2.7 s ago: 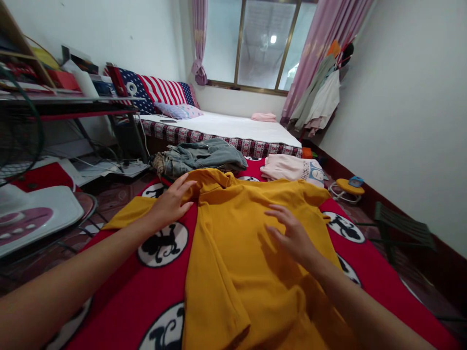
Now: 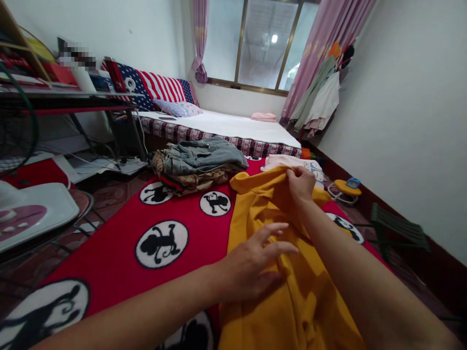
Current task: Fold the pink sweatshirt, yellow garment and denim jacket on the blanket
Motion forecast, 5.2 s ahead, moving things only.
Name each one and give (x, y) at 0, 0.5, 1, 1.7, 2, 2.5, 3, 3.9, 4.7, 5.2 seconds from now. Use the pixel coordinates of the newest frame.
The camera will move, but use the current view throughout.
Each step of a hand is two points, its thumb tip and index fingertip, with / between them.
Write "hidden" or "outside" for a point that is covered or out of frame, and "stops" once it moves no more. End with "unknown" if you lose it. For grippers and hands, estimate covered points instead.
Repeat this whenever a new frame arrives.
yellow long-sleeved garment: (281, 253) (281, 246) (278, 245) (274, 246) (273, 252) (277, 251) (277, 253) (275, 260) (274, 261) (267, 253)
left hand: (274, 273)/(291, 252) (282, 288)/(277, 246) (283, 289)/(277, 245) (262, 255)/(259, 227) (253, 236)/(256, 231) (253, 264)/(251, 259) (234, 343)/(243, 313) outside (237, 315)/(248, 305) (239, 219)/(247, 206)
right hand: (287, 173)/(284, 174) (246, 179)/(241, 175) (245, 174)/(247, 177) (248, 181)/(251, 173) (264, 215)/(262, 211) outside/(310, 337) outside/(301, 344) outside (336, 226)/(327, 222) (289, 189)/(287, 187)

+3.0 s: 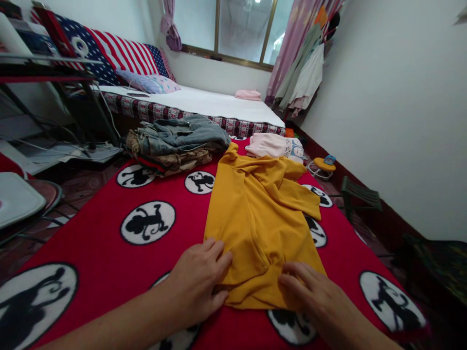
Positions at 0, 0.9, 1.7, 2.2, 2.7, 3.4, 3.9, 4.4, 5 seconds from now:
left hand: (223, 289)/(230, 268) (198, 298)/(199, 303) (224, 268)/(234, 260) (225, 194)/(232, 182) (234, 199)/(234, 186) (240, 204)/(239, 188) (240, 206)/(240, 189) (240, 205)/(239, 189) (218, 177)/(223, 175)
right hand: (302, 293)/(278, 282) (293, 299)/(287, 293) (311, 193)/(304, 190) (272, 164)/(270, 163) (277, 165)/(279, 165) (245, 161)/(244, 161) (292, 183)/(290, 176) (318, 198)/(324, 200) (297, 172)/(298, 159)

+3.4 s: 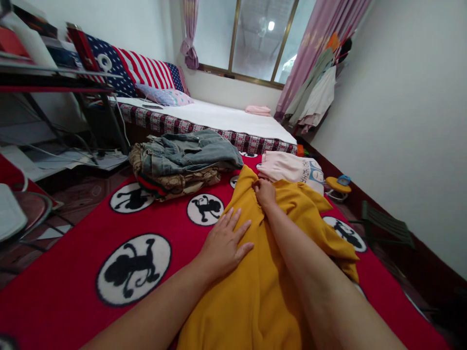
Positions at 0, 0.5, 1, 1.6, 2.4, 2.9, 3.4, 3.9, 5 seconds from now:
yellow long-sleeved garment: (264, 258) (272, 266) (270, 266) (273, 279) (272, 266) (270, 269) (268, 266) (269, 267) (269, 280)
left hand: (252, 244)/(251, 221) (253, 246)/(252, 222) (251, 245)/(251, 221) (228, 210)/(232, 203) (241, 234)/(245, 220) (237, 234)/(247, 226) (237, 232)/(246, 229) (239, 233)/(245, 230) (242, 231)/(248, 218)
right hand: (257, 184)/(256, 184) (319, 220)/(315, 210) (352, 242)/(359, 246) (351, 233)/(351, 211) unknown

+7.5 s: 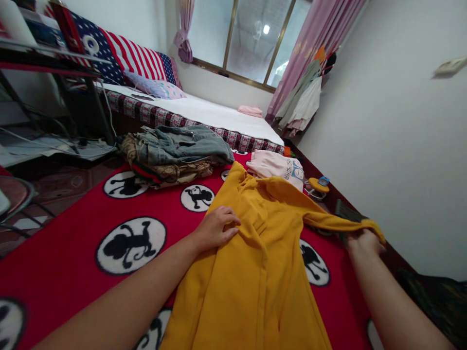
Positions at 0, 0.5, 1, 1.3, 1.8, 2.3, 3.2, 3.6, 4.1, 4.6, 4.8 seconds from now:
yellow long-sleeved garment: (252, 248) (249, 252) (248, 251) (248, 250) (249, 248) (240, 242) (237, 243) (236, 251) (234, 250) stops
left hand: (238, 229)/(241, 227) (224, 206)/(227, 202) (222, 206)/(224, 200) (222, 199)/(227, 190) (232, 136)/(240, 134) (246, 206)/(250, 201) (239, 220)/(244, 218) (239, 219)/(243, 216) (234, 219)/(230, 218) (218, 210)/(217, 210) (216, 208)/(216, 209)
right hand: (355, 214)/(359, 209) (298, 222)/(297, 201) (308, 325)/(303, 293) (312, 335)/(306, 286) (315, 320)/(301, 276) (262, 299)/(252, 293) (257, 187)/(255, 179) (254, 303)/(248, 273) outside/(212, 296) outside/(210, 319) outside

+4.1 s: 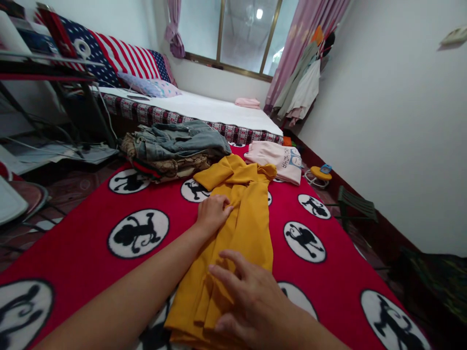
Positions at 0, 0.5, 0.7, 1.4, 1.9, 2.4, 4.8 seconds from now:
left hand: (232, 207)/(228, 206) (216, 200)/(216, 200) (214, 198)/(214, 198) (196, 229)/(204, 240) (219, 176)/(219, 174) (222, 178)/(227, 163) (250, 308)/(268, 310)
right hand: (216, 329)/(212, 272) (215, 338)/(212, 292) (234, 322)/(233, 323) (241, 260)/(239, 258) (235, 230)/(240, 209) (237, 227)/(239, 211) (253, 202)/(247, 206)

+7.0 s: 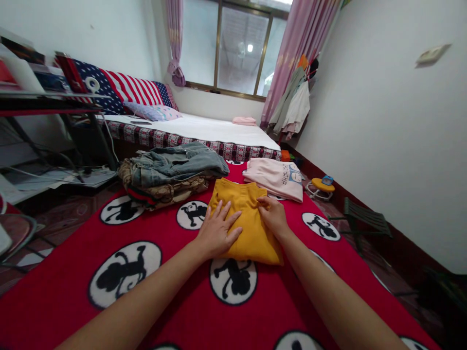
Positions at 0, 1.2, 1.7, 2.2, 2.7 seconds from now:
yellow long-sleeved garment: (244, 222) (237, 212) (255, 216) (267, 182) (272, 167)
left hand: (242, 226)/(243, 210) (216, 204)/(224, 205) (205, 199)/(214, 200) (209, 201)/(216, 202) (213, 201)/(218, 204)
right hand: (261, 204)/(258, 197) (244, 245)/(234, 221) (255, 216)/(254, 205) unknown

